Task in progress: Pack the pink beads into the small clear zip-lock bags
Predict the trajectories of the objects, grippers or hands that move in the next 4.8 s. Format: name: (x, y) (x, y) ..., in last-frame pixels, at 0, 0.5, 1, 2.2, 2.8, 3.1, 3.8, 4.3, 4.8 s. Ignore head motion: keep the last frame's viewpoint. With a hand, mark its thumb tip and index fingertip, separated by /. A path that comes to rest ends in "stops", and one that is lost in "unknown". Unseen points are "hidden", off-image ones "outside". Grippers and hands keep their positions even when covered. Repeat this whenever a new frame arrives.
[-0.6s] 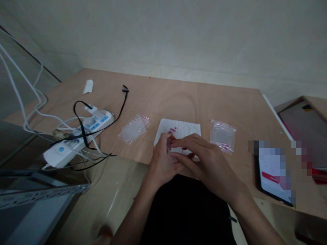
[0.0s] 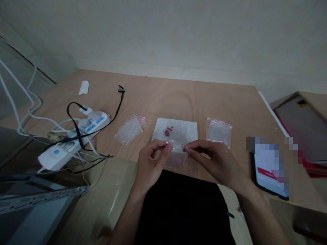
small clear zip-lock bag: (176, 156) (181, 156) (185, 166) (220, 131) hidden hidden hidden hidden hidden
small clear zip-lock bag: hidden hidden hidden (137, 125) (149, 149) (152, 146) (164, 143) (176, 151) (182, 148)
left hand: (172, 145)/(172, 149) (177, 149)/(177, 153) (185, 155)/(185, 157) (145, 131)/(137, 117) (161, 150)/(153, 136) (163, 148)/(157, 135) (178, 148)/(168, 132) (171, 138)/(170, 143) (178, 143)/(176, 143)
right hand: (185, 151)/(181, 154) (192, 149)/(193, 153) (186, 158)/(186, 160) (231, 114)/(234, 112) (171, 128)/(169, 129) (171, 128)/(170, 130) (167, 143)/(166, 147) (182, 148)/(184, 149) (192, 143)/(196, 132)

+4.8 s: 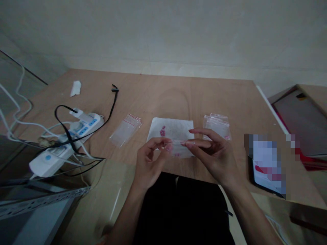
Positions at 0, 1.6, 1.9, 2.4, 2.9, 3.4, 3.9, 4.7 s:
small clear zip-lock bag: (177, 149) (216, 128) hidden hidden hidden hidden hidden hidden
small clear zip-lock bag: hidden (129, 125) (127, 127) (145, 147) (156, 146) (162, 152) (173, 154) (174, 158)
left hand: (171, 145)/(170, 144) (137, 128)/(126, 122) (137, 131)/(125, 120) (156, 148)/(141, 134) (165, 150)/(154, 140) (168, 153)/(157, 139) (165, 148)/(166, 151) (167, 153)/(167, 155)

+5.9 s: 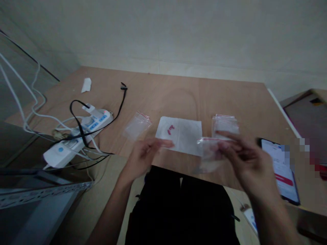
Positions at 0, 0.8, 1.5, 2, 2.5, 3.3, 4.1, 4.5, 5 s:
small clear zip-lock bag: (211, 154) (227, 131) hidden hidden hidden hidden hidden hidden hidden
small clear zip-lock bag: hidden (145, 122) (159, 137) (170, 147) (174, 157) (187, 168) (190, 181) (194, 163) (224, 130)
left hand: (162, 140)/(167, 143) (153, 127)/(143, 113) (169, 143)/(159, 123) (185, 157)/(174, 127) (167, 145)/(168, 148) (182, 164)/(182, 165) (188, 170)/(193, 176) (173, 148)/(176, 151) (144, 126)/(135, 116)
right hand: (216, 142)/(214, 137) (173, 127)/(169, 125) (172, 126)/(168, 125) (172, 147)/(167, 147) (175, 154)/(168, 156) (196, 165)/(199, 151) (209, 171)/(213, 171) (215, 151)/(223, 148) (241, 114)/(239, 112)

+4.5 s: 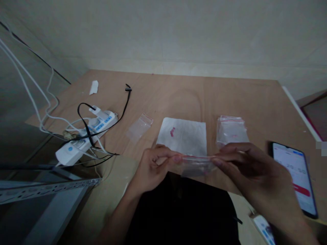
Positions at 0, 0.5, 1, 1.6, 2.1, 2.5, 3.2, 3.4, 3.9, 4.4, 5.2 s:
small clear zip-lock bag: (197, 167) (231, 132) hidden hidden hidden hidden hidden hidden hidden hidden hidden
small clear zip-lock bag: hidden (140, 123) (137, 150) (149, 159) (166, 152) (173, 151) (172, 150) (177, 145) (186, 156) (195, 153) (198, 161)
left hand: (175, 151)/(178, 154) (147, 127)/(138, 117) (143, 151)/(136, 138) (156, 161)/(149, 147) (176, 154)/(167, 138) (183, 154)/(176, 138) (184, 152)/(174, 135) (184, 151)/(171, 131) (178, 140)/(176, 143) (196, 144)/(195, 147) (198, 154)/(197, 162)
right hand: (218, 157)/(227, 153) (250, 115)/(248, 114) (171, 133)/(171, 131) (176, 130)/(172, 132) (171, 142)/(165, 143) (180, 149)/(175, 154) (175, 148)/(171, 146) (186, 142)/(183, 143) (197, 146)/(198, 139) (205, 147)/(208, 138) (211, 154)/(209, 156)

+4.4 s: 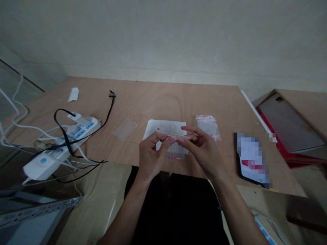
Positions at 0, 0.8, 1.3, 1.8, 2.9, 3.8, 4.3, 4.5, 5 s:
small clear zip-lock bag: (176, 148) (179, 155) (206, 129) hidden hidden hidden hidden hidden hidden
small clear zip-lock bag: (125, 129) (125, 129) (130, 125) (131, 140) (145, 138) (175, 143) (182, 152) (189, 149) (208, 128)
pink beads: (158, 129) (158, 129) (158, 129) (157, 130) hidden (174, 149) (177, 161) hidden hidden
left hand: (173, 138)/(173, 142) (175, 146)/(176, 154) (138, 125)/(129, 119) (139, 139)/(131, 128) (157, 140)/(148, 128) (171, 136)/(171, 138) (181, 138)/(181, 142) (188, 141)/(188, 143) (173, 129)/(179, 138)
right hand: (179, 139)/(182, 132) (186, 145)/(184, 147) (216, 111)/(217, 111) (157, 131)/(153, 133) (152, 136)/(152, 139) (176, 136)/(175, 134) (187, 139)/(182, 144) (194, 141)/(189, 145) (212, 120)/(212, 123)

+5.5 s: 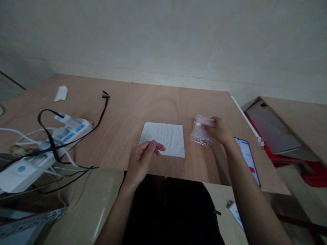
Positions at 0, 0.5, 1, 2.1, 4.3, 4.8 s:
stack of zip-lock bags with pink beads: (203, 130) (137, 109) (124, 125) stops
small clear zip-lock bag: hidden hidden hidden (147, 132) (167, 132) (175, 142)
left hand: (155, 140)/(162, 149) (99, 148)/(111, 153) (103, 131)/(100, 128) (147, 144)/(138, 132) unknown
right hand: (205, 125)/(208, 126) (137, 103)/(141, 98) (139, 123)/(139, 115) (154, 134)/(148, 133) (170, 139)/(166, 133) (179, 144)/(173, 145)

